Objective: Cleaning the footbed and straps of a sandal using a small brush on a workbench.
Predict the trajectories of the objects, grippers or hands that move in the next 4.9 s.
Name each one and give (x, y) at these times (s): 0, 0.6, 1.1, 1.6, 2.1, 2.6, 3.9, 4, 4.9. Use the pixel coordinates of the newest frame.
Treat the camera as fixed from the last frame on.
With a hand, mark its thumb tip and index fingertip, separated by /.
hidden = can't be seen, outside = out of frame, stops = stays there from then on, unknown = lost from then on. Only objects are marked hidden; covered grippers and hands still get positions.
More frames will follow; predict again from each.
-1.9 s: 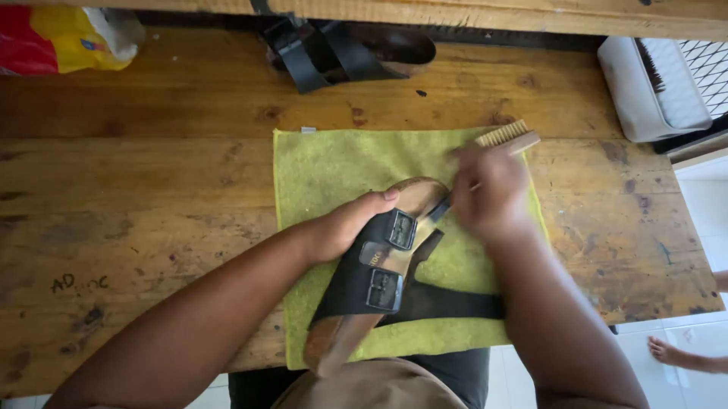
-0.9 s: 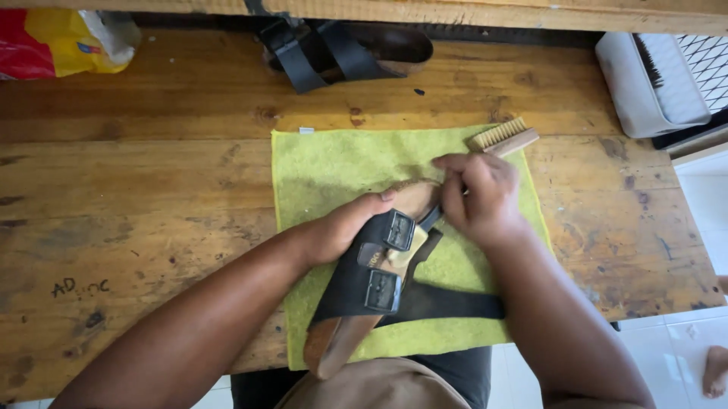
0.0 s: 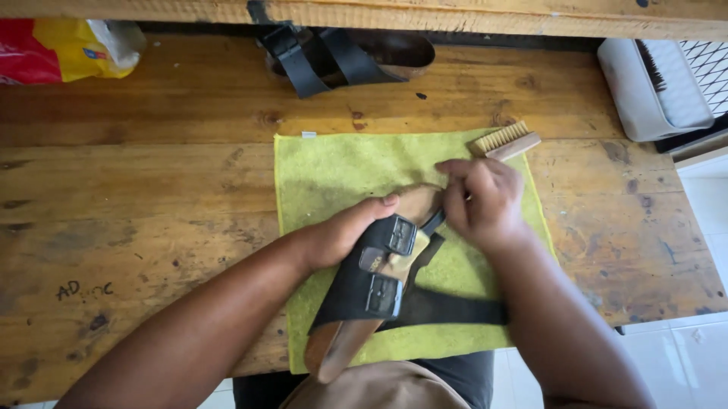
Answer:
small cream brush with black handle: (428, 229) (427, 230) (446, 209) (452, 207) (429, 231) (451, 209) (425, 236) (445, 214) (441, 218)
right hand: (458, 178)/(446, 178) (453, 181)/(447, 182) (478, 168)/(471, 157) (479, 157)/(471, 150) (460, 180)/(443, 171) (482, 163)/(472, 154) (452, 181)/(438, 163) (466, 174)/(464, 158) (462, 176)/(454, 155)

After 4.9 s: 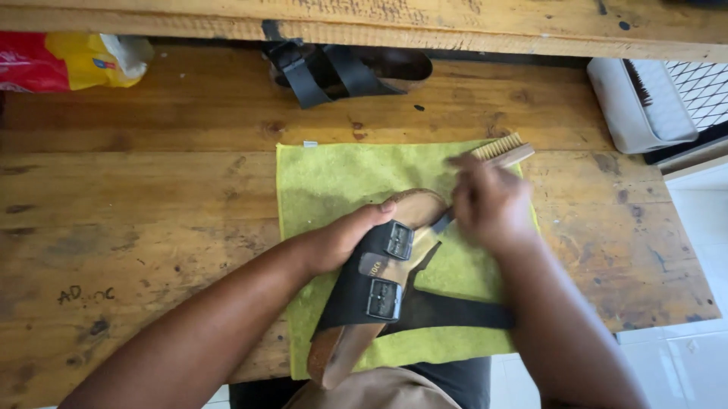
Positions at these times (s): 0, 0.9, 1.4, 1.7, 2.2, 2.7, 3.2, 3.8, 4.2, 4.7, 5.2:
small cream brush with black handle: (439, 225) (435, 229) (433, 231) (439, 225) (451, 212) (427, 236) (439, 226) (441, 225) (427, 240) (445, 218) (505, 195)
right hand: (460, 184)/(452, 164) (456, 187)/(447, 168) (457, 190)/(449, 169) (462, 186)/(456, 166) (479, 169)/(472, 153) (455, 188)/(443, 175) (461, 185)/(450, 165) (464, 187)/(455, 167) (451, 193)/(438, 178) (471, 179)/(463, 159) (538, 143)/(517, 147)

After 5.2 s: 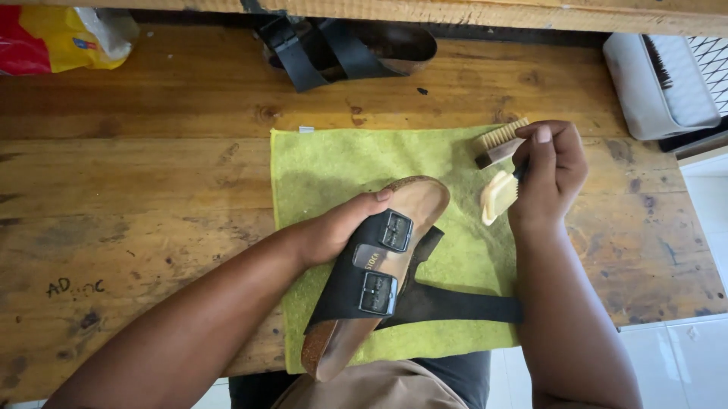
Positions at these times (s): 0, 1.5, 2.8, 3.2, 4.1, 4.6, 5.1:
black sandal with unbuckled straps: (379, 276) (372, 272) (370, 263) (371, 263) (386, 261) stops
small cream brush with black handle: (511, 184) (449, 175) (448, 169) stops
wooden block brush: (502, 142) (502, 142) (499, 140) (498, 141) (428, 229) (437, 210) (486, 168)
left hand: (397, 188)/(416, 222) (382, 183)/(399, 219) (356, 171)/(394, 196) (360, 173)/(381, 212) (379, 179)/(412, 207) (377, 179)/(399, 219) (377, 178)/(409, 208)
right hand: (548, 129)/(525, 133) (474, 162)/(491, 170) (483, 164)/(501, 153) (477, 161)/(509, 134) (425, 282)/(434, 213) (427, 233)/(435, 202) (466, 179)/(480, 162)

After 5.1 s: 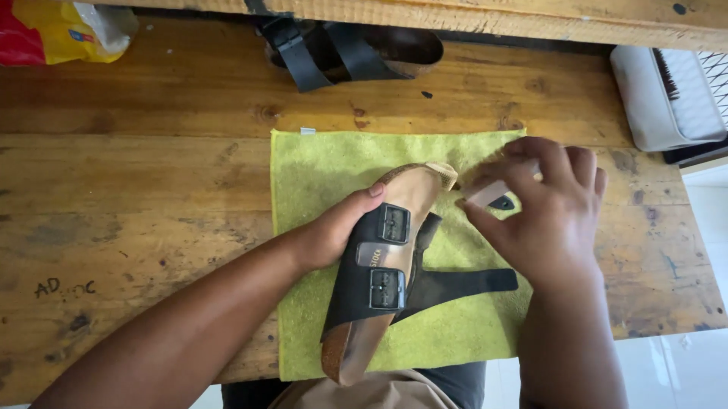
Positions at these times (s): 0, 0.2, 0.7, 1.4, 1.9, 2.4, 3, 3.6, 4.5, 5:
black sandal with unbuckled straps: (386, 270) (385, 270) (386, 270) (383, 270) (386, 278) (388, 286) (388, 281) (388, 283) (363, 263) (364, 261)
wooden block brush: (495, 183) (432, 266) (450, 228) (517, 152) (518, 155) (520, 179) (523, 156) stops
left hand: (381, 186)/(412, 217) (381, 186)/(419, 215) (381, 186)/(412, 219) (377, 186)/(401, 217) (342, 210)/(383, 249) (354, 223)/(400, 233) (365, 211)/(410, 225) (365, 215)/(413, 224) (331, 178)/(373, 191) (332, 176)/(373, 200)
right hand: (472, 191)/(487, 175) (425, 317)/(422, 266) (430, 250)/(442, 229) (478, 175)/(518, 148) (497, 172)/(518, 156) (488, 176)/(503, 165) (428, 235)/(448, 221) (436, 227)/(441, 221) (456, 196)/(462, 176) (456, 186)/(460, 167)

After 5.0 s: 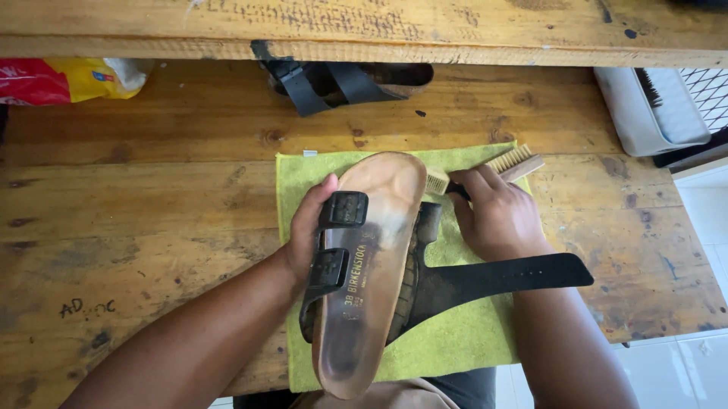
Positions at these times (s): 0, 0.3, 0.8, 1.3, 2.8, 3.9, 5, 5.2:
black sandal with unbuckled straps: (367, 272) (369, 271) (374, 264) (379, 265) (379, 269) (378, 272) (369, 280) (363, 286)
small cream brush with black handle: (452, 186) (469, 183) (451, 204) (459, 200) (476, 187) (466, 186) (460, 196) (451, 205)
left hand: (333, 192)/(373, 214) (340, 185)/(383, 203) (344, 189)/(377, 205) (361, 186)/(389, 211) (365, 177)/(403, 207) (369, 180)/(400, 212) (359, 186)/(390, 216) (365, 179)/(398, 210)
right hand: (451, 197)/(454, 179) (459, 197)/(467, 171) (433, 226)/(433, 213) (439, 209)/(443, 205) (458, 183)/(461, 196) (460, 187)/(451, 163) (456, 196)/(457, 191) (448, 209)/(445, 200)

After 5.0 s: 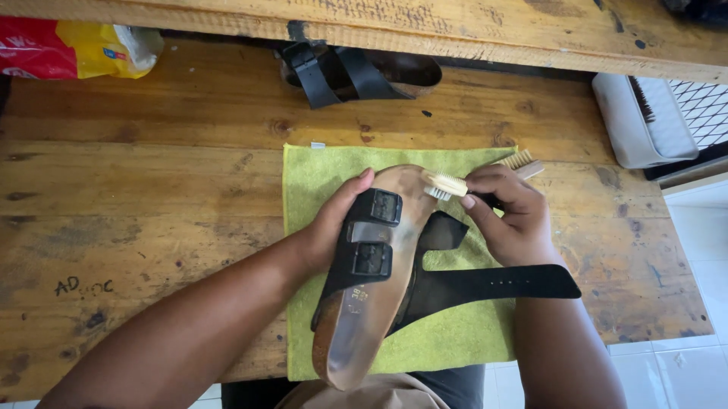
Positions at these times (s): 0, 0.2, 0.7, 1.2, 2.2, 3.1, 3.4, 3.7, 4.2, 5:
black sandal with unbuckled straps: (374, 270) (368, 276) (373, 283) (382, 284) (377, 282) (376, 282) (377, 282) (379, 282) (381, 281) (372, 277)
small cream brush with black handle: (466, 193) (458, 201) (437, 228) (443, 223) (436, 227) (431, 224) stops
left hand: (369, 177)/(397, 208) (376, 171)/(405, 203) (395, 177)/(422, 214) (394, 181)/(415, 226) (400, 207)/(409, 199) (402, 242)/(403, 220) (402, 249)/(407, 222) (406, 251)/(419, 222) (401, 231)/(419, 206) (403, 229)/(406, 199)
right hand: (462, 193)/(464, 188) (454, 205)/(452, 196) (432, 236)/(437, 219) (446, 225)/(461, 197) (441, 191)/(460, 190) (446, 201)/(459, 192) (436, 187)/(453, 181) (439, 182)/(454, 178) (449, 182)/(461, 180) (439, 188)/(437, 168)

